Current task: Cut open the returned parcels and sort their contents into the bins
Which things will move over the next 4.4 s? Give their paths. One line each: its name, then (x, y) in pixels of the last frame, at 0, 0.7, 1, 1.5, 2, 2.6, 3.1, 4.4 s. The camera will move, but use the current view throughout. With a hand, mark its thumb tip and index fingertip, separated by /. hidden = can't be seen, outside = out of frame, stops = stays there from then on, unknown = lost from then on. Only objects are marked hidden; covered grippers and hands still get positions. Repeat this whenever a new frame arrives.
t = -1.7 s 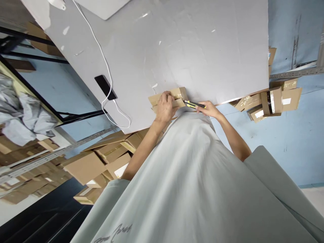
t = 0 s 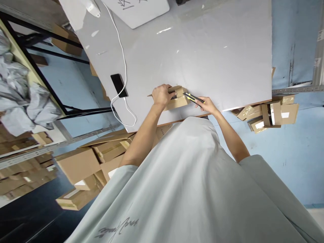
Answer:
black and yellow utility knife: (194, 99) (196, 101) (195, 103) (203, 104) (207, 88) (211, 93) stops
left hand: (175, 93)/(172, 89) (173, 92)/(172, 91) (173, 92)/(170, 91) (173, 93)/(173, 90) (156, 93)/(157, 92) (159, 89)/(158, 90) (173, 107)/(163, 93) (174, 118)/(159, 97)
right hand: (192, 99)/(194, 103) (193, 100)/(195, 104) (193, 103)/(195, 107) (201, 105)/(204, 108) (204, 96)/(203, 89) (187, 111)/(189, 108) (182, 101)/(185, 94) (181, 102)/(175, 96)

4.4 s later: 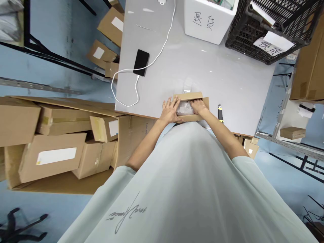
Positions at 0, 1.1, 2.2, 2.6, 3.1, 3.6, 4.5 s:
small cardboard box: (190, 108) (233, 97) (250, 106) stops
white wrapping sheet: (186, 107) (263, 116) (214, 103) (192, 103) (182, 101) (194, 101) (213, 104)
goggles in clear plastic bag: hidden hidden (217, 98) (196, 103) (199, 105) (201, 103) (188, 104)
left hand: (183, 121)/(180, 98) (221, 107)/(222, 85) (214, 110)/(207, 97) (191, 103)/(189, 103) (174, 97)/(174, 100) (202, 112)/(197, 103) (191, 106)/(183, 101)
right hand: (194, 110)/(191, 103) (246, 121)/(245, 121) (205, 113)/(206, 111) (190, 112)/(191, 112) (198, 110)/(198, 109) (198, 114)/(198, 112) (216, 108)/(217, 108)

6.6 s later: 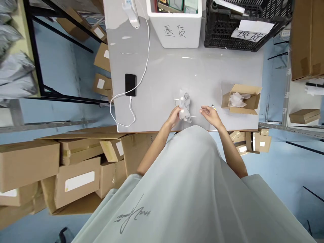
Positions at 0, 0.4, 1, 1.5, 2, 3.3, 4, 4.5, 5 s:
goggles in clear plastic bag: (184, 108) (183, 113) (182, 111) (182, 114) (185, 108) (179, 115) (182, 117) (184, 118) (178, 121)
left hand: (183, 108)/(185, 106) (171, 106)/(181, 111) (164, 108)/(172, 107) (158, 104)/(168, 107) (171, 117)/(170, 122) (159, 104)/(171, 108) (166, 117)/(168, 113) (164, 112)/(169, 113) (171, 119)/(167, 111)
right hand: (197, 110)/(199, 108) (191, 106)/(193, 106) (200, 105)/(204, 96) (210, 106)/(205, 110) (214, 103)/(207, 106) (195, 120)/(197, 120) (194, 120)/(199, 108) (193, 124)/(199, 112) (195, 123)/(199, 108)

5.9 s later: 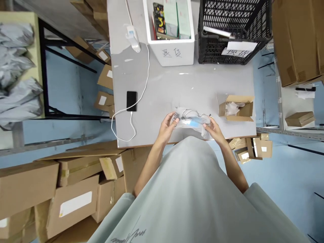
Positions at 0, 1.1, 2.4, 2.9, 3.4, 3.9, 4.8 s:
small cardboard box: (237, 108) (237, 108) (224, 113) (237, 141) (239, 144) (262, 147) (262, 147)
white wrapping sheet: (233, 108) (233, 108) (235, 114) (252, 150) (271, 160) (310, 167) hidden
goggles in clear plastic bag: (191, 122) (224, 26) (219, 29) stops
left hand: (179, 119)/(176, 114) (225, 38)/(225, 30) (225, 115)/(221, 118) (240, 149)/(241, 140) (258, 156)/(259, 151) (296, 160)/(296, 154) (229, 149)/(223, 151)
right hand: (203, 125)/(203, 117) (233, 25)/(232, 33) (243, 122)/(241, 122) (253, 162)/(250, 160) (270, 171)/(264, 168) (298, 176)/(292, 173) (249, 147)/(242, 142)

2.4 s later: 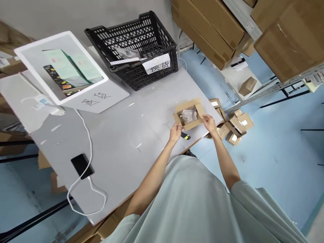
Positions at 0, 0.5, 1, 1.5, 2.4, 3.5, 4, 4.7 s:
small cardboard box: (189, 115) (216, 131) (222, 132) (243, 121) (243, 121) hidden hidden hidden
white wrapping sheet: (188, 116) (218, 138) (243, 134) (274, 119) hidden hidden hidden hidden
left hand: (182, 122)/(182, 125) (209, 144)/(207, 134) (231, 138)/(231, 132) (261, 120)/(260, 115) (195, 153)/(194, 157) outside outside outside
right hand: (202, 117)/(202, 117) (227, 148)/(227, 146) (248, 144)/(245, 143) (272, 131)/(269, 130) (214, 138)/(210, 135) outside outside outside

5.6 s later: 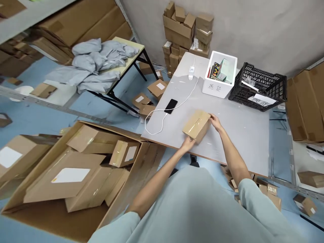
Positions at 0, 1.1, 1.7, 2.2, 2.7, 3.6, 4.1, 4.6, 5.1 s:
long cardboard parcel with white label: (66, 175) (66, 175) (64, 174) (69, 174) (43, 195) (206, 128) (223, 125) (218, 126) (217, 120)
left hand: (199, 137)/(195, 136) (98, 168)/(95, 163) (17, 212)/(18, 213) (24, 201)/(29, 203) outside (185, 145)/(180, 129) unknown
right hand: (208, 118)/(206, 114) (112, 147)/(114, 144) (55, 171)/(68, 160) (62, 163)/(70, 154) (39, 175)/(54, 160) (237, 123)/(239, 113) (236, 105)/(232, 108) (229, 111)/(230, 112) (225, 108)/(225, 105)

